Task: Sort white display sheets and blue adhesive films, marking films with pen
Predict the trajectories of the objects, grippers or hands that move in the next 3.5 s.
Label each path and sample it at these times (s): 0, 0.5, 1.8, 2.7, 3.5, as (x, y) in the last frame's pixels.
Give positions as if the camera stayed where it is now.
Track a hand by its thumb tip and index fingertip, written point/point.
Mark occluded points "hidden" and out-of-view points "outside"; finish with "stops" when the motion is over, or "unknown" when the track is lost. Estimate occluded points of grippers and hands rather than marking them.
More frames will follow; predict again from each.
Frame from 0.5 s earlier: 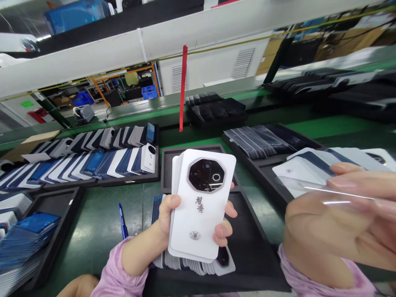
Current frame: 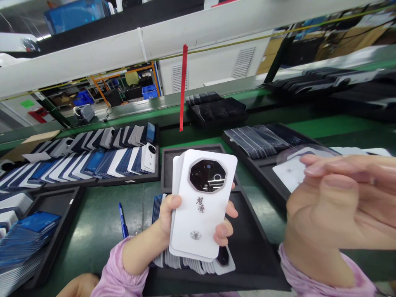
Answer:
stack of white phone display sheets: (197, 206) (199, 207) (195, 196) (182, 188) (174, 191)
single white phone display sheet: (202, 205) (207, 204) (204, 194) (221, 165) (242, 230)
clear plastic film: (316, 167) (291, 168) hidden hidden hidden
left hand: (178, 196)/(227, 185) (185, 199)/(231, 199) (198, 191)/(222, 192) (183, 193)/(196, 167) (162, 159)/(198, 170)
right hand: (319, 165)/(376, 166) (276, 162)/(352, 137) (206, 176)/(239, 138) (223, 156)/(230, 143) (238, 223)/(240, 195)

